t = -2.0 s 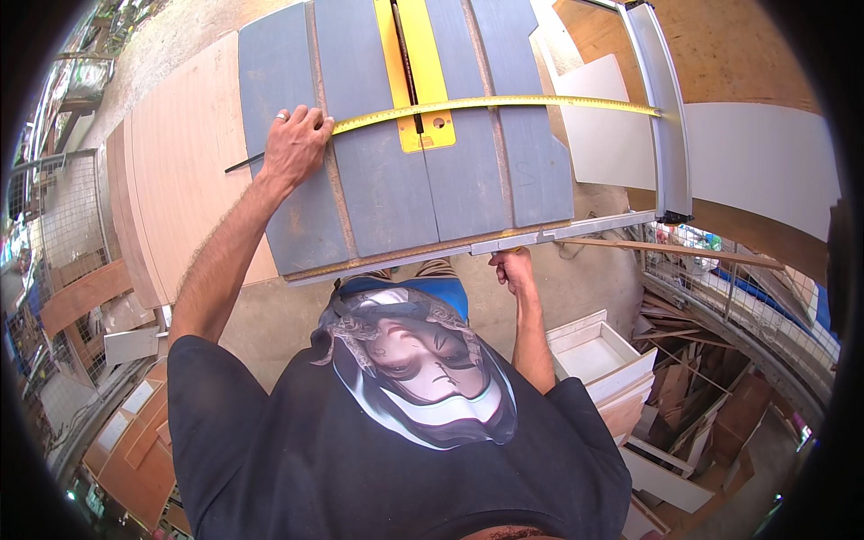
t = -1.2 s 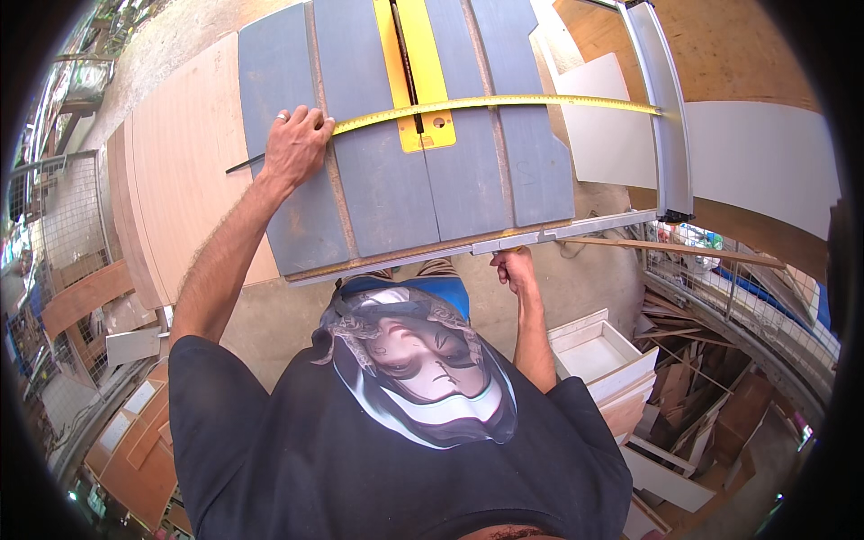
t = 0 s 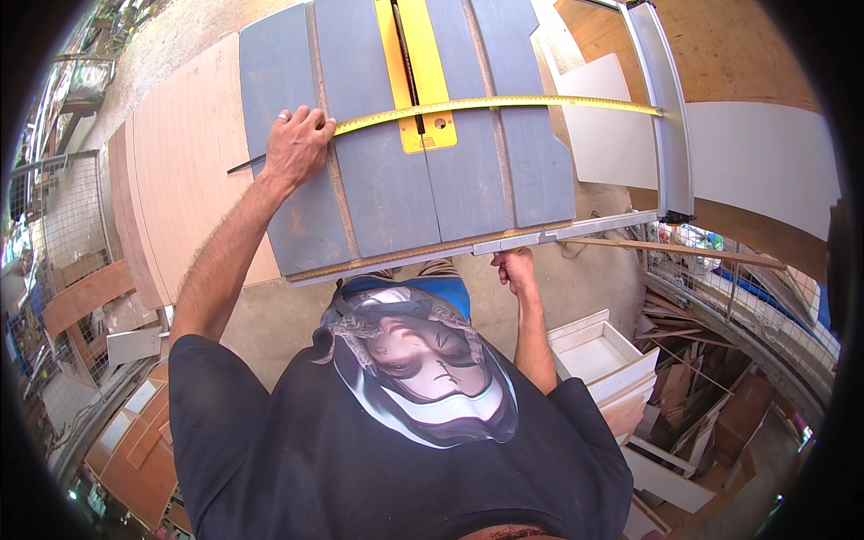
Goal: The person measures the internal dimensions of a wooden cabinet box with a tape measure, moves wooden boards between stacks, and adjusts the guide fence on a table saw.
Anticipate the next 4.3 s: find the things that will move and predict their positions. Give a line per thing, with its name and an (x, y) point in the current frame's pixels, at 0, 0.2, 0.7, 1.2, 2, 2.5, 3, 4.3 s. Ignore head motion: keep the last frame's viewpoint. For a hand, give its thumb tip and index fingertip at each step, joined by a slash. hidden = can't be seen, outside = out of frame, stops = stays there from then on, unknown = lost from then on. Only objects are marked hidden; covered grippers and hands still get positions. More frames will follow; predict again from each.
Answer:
green tape measure with yellow blade: (455, 104) (455, 104) (455, 105) (457, 103) (455, 103) (495, 137) (401, 167) (216, 254)
silver table saw guide fence: (668, 109) (668, 110) (667, 110) (666, 108) (667, 109) (678, 125) stops
left hand: (323, 133)/(327, 125) (321, 132)/(329, 123) (321, 132)/(331, 122) (322, 131)/(329, 123) (321, 131)/(330, 122) (316, 174)/(328, 157) (359, 221)/(344, 145) (228, 241)/(212, 238)
right hand: (495, 259)/(500, 259) (495, 259)/(500, 259) (493, 257)/(500, 257) (491, 256)/(500, 256) (491, 254)/(497, 257) (597, 151)/(574, 157) (378, 186)/(376, 213) (513, 228)/(520, 221)

